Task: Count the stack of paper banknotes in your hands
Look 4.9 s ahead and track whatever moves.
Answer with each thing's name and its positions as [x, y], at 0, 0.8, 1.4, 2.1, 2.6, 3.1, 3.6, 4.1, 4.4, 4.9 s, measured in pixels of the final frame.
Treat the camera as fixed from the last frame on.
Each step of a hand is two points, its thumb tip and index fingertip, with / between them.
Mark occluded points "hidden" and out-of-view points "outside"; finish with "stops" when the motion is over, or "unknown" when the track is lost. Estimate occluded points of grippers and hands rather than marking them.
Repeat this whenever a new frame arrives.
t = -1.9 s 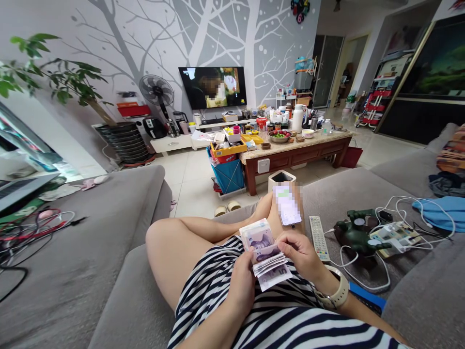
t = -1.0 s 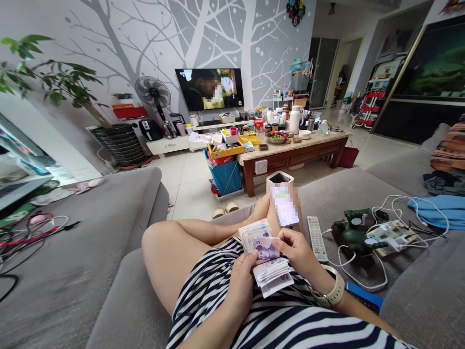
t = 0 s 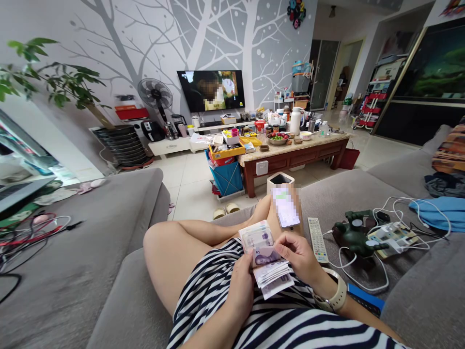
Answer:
left hand: [254, 248]/[266, 250] [259, 251]/[265, 252] [256, 248]/[265, 249] [256, 250]/[266, 249] [256, 248]/[265, 250] [262, 254]/[263, 248] [255, 248]/[266, 248] [257, 249]/[263, 247] [259, 251]/[262, 247] [257, 247]/[265, 248]

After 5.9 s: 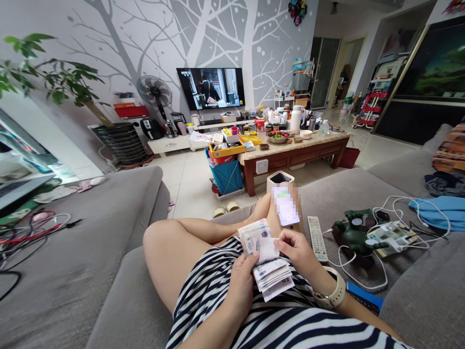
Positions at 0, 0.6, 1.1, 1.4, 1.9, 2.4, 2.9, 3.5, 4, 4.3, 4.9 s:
right hand: [273, 240]/[282, 251] [274, 246]/[280, 253] [275, 247]/[276, 253] [276, 245]/[277, 256] [270, 252]/[278, 257] [274, 239]/[281, 248] [274, 241]/[280, 252] [276, 246]/[275, 255] [273, 248]/[278, 258] [272, 246]/[282, 250] [275, 241]/[281, 253]

